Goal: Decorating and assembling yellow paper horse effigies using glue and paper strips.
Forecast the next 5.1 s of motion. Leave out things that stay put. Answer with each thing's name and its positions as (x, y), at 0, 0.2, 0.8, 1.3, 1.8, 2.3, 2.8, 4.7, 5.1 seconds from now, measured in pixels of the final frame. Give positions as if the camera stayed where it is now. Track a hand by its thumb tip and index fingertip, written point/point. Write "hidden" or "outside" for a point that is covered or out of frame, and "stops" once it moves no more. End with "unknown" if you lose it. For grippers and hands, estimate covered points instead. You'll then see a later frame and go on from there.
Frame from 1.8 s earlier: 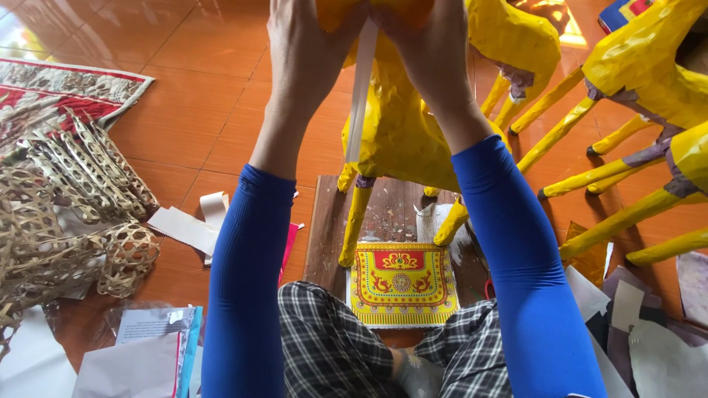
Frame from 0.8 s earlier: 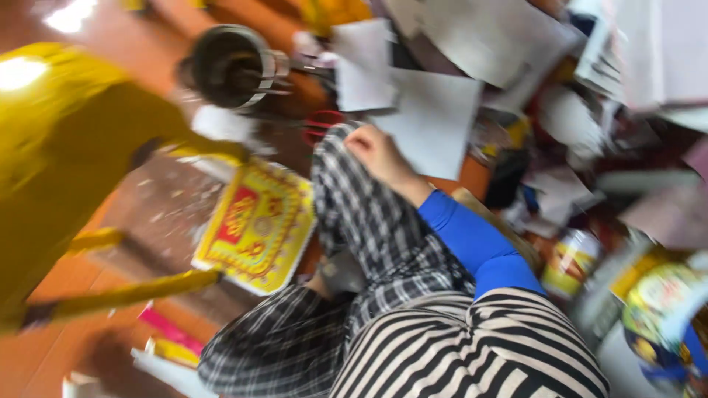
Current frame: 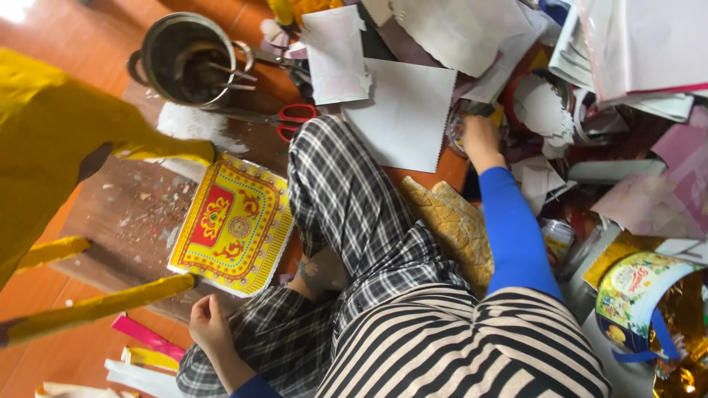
dragon-face paper cutout: hidden hidden (361, 98) (310, 128) (250, 162) (179, 203) (107, 327) hidden hidden
left hand: (213, 293)/(213, 295) (217, 285)/(218, 286) (228, 276)/(226, 274) (229, 277)/(229, 275) (232, 271)/(231, 269) (188, 250)/(144, 247) (119, 316)/(98, 332) unknown
right hand: (465, 127)/(466, 126) (471, 135)/(469, 116) (365, 93)/(367, 88) (197, 70)/(202, 67) (218, 101)/(209, 89) (172, 174)/(169, 175) (118, 327)/(76, 331) (103, 145)/(91, 141) (278, 135)/(285, 139)

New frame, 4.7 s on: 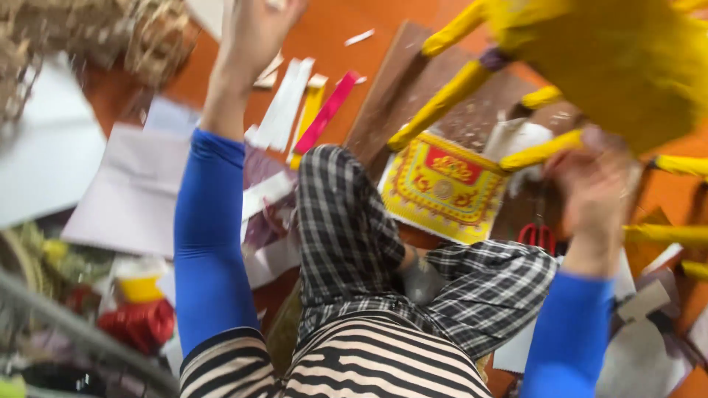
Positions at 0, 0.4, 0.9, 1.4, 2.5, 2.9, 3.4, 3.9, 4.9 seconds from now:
pink paper strip with slits: (326, 113) (326, 113) (302, 121) (331, 85) (455, 220) (405, 223) (394, 227) (420, 207) (475, 255)
right hand: (582, 151)/(585, 142) (515, 226)/(511, 232) (515, 224)/(503, 223) (502, 227)/(490, 226) (425, 223)/(432, 214) (405, 230)/(407, 225) (403, 218)/(409, 219) (427, 211)/(435, 193) (450, 224)/(449, 216)

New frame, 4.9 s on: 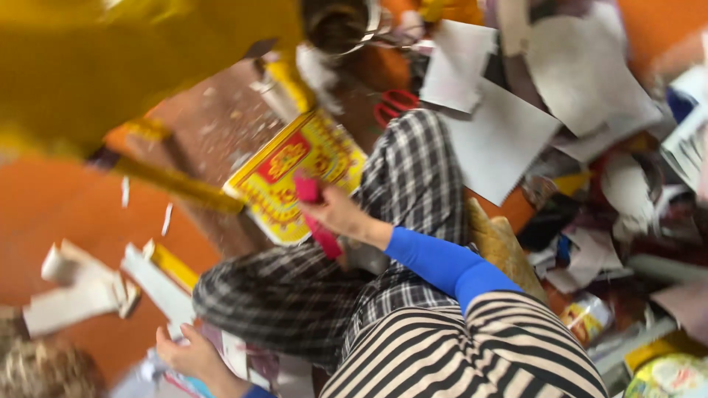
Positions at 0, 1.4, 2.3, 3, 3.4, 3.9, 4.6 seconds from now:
pink paper strip with slits: (316, 214) (454, 214) (443, 212) (437, 211) (431, 212) (438, 198) (438, 198)
small white paper sheet: (458, 65) (452, 75) (466, 70) (498, 59) (519, 52) stops
large white sheet with serrated edge: (500, 138) (500, 138) (500, 138) (513, 104) (544, 93) (596, 79) (596, 79)
purple scalloped paper cutout: hidden hidden hidden hidden (470, 124) (476, 97) (335, 188)
left hand: (191, 322)/(166, 329) (434, 241)/(432, 218) (412, 228)/(407, 202) (405, 221)/(396, 198) (399, 219)/(387, 199) (370, 213)/(362, 194) (322, 199)/(336, 192)
right hand: (299, 208)/(297, 201) (460, 100)/(478, 88) (475, 73)/(482, 76) (568, 97)/(574, 88) (597, 91)/(604, 80) (469, 117)/(482, 109) (359, 179)/(347, 186)

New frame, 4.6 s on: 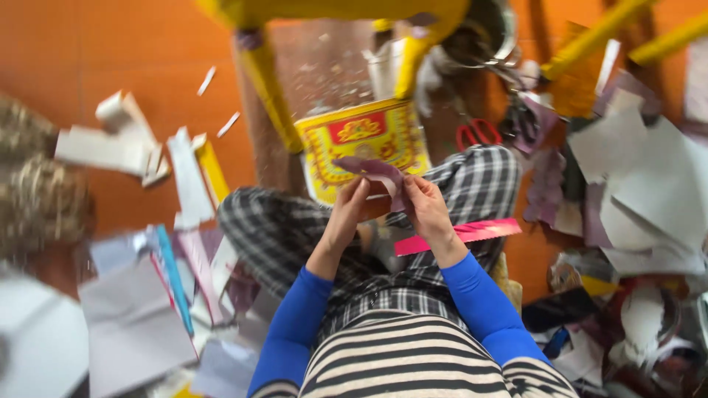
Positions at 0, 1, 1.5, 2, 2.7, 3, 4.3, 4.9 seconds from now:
purple scalloped paper cutout: (376, 174) (363, 159) (367, 155) (374, 161) (375, 151) (371, 139) (367, 159) (364, 126)
yellow and red printed saddle paper: (363, 149) (363, 149) (363, 149) (363, 149) (363, 149) (363, 149) (365, 147) (359, 123)
left hand: (369, 180)/(382, 179) (362, 155)/(361, 149) (360, 124)/(360, 123) (371, 123)/(365, 101) (380, 133)/(368, 100) (360, 139)/(363, 116) (354, 158)/(339, 127) (345, 133)/(342, 127)
right hand: (409, 177)/(393, 178) (373, 164)/(370, 158) (370, 160)/(372, 155) (372, 150)/(371, 151) (372, 183)/(370, 161) (396, 170)/(388, 163) (399, 148)/(393, 138) (403, 105)/(400, 89)

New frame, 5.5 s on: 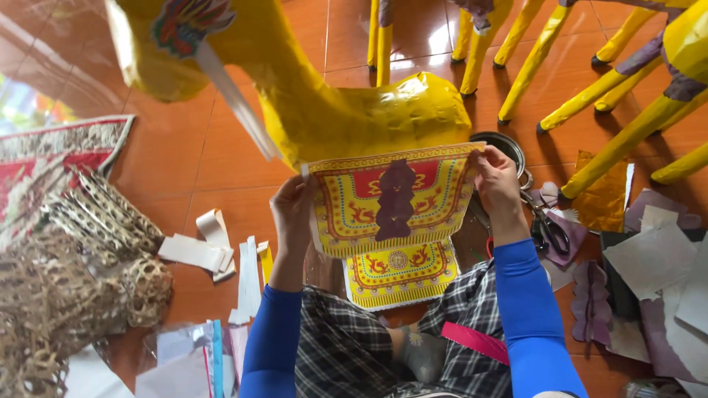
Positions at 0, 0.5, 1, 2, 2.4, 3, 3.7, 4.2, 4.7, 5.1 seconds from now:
pink paper strip with slits: (477, 342) (477, 342) (477, 342) (477, 342) (477, 342) (477, 342) (477, 342) (477, 342) (458, 323) (415, 303)
purple scalloped paper cutout: (395, 200) (385, 174) (389, 175) (403, 184) (400, 184) (392, 191) stops
yellow and red printed saddle paper: (393, 199) (383, 173) (387, 174) (397, 170) (395, 172) (382, 193) stops
left hand: (309, 182)/(313, 175) (300, 172)/(299, 173) (303, 165)/(301, 169) (414, 111)/(391, 92) (413, 111)/(391, 90) (401, 114)/(402, 78) (309, 165)/(242, 130) unknown
right hand: (478, 150)/(473, 150) (458, 137)/(463, 142) (462, 134)/(466, 137) (468, 125)/(469, 127) (469, 136)/(475, 128) (485, 159)/(489, 148) (447, 232)/(442, 228) (524, 321)/(526, 315) (477, 348)/(474, 339) (458, 305)/(456, 292)

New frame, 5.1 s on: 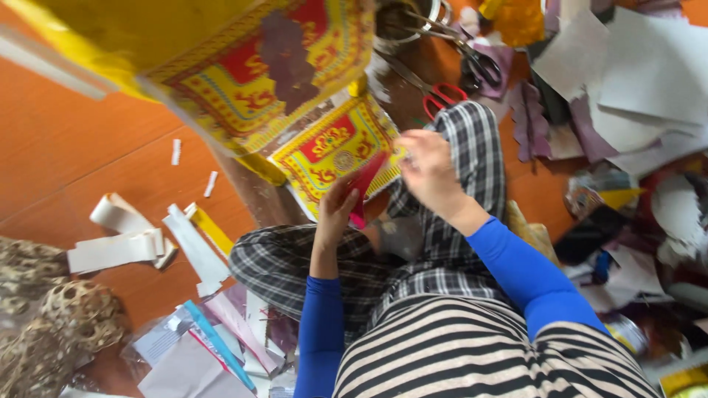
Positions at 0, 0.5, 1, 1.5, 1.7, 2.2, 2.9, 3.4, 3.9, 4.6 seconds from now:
pink paper strip with slits: (364, 186) (372, 168) (361, 181) (364, 171) (362, 155) (329, 164) (330, 167) (337, 157) (343, 148) (346, 151)
thin glue applicator stick: hidden (432, 17) (432, 17) (432, 17) (426, 12) outside (417, 0) (406, 82) (330, 134) (337, 142)
left hand: (361, 192)/(358, 172) (363, 195)/(362, 175) (359, 182)/(358, 168) (360, 169)/(361, 163) (361, 181)/(362, 176) (344, 178)/(341, 166) (346, 182)/(338, 171) (349, 176)/(340, 163) (350, 174)/(342, 166) (351, 177)/(345, 171)
right hand: (401, 162)/(394, 150) (375, 156)/(370, 155) (348, 172)/(363, 176) (355, 138)/(349, 136) (353, 109)/(350, 102) (430, 24)/(427, 19) (433, 25)/(433, 27) (447, 113)/(443, 103) (368, 146)/(360, 134) (377, 155)/(366, 143)

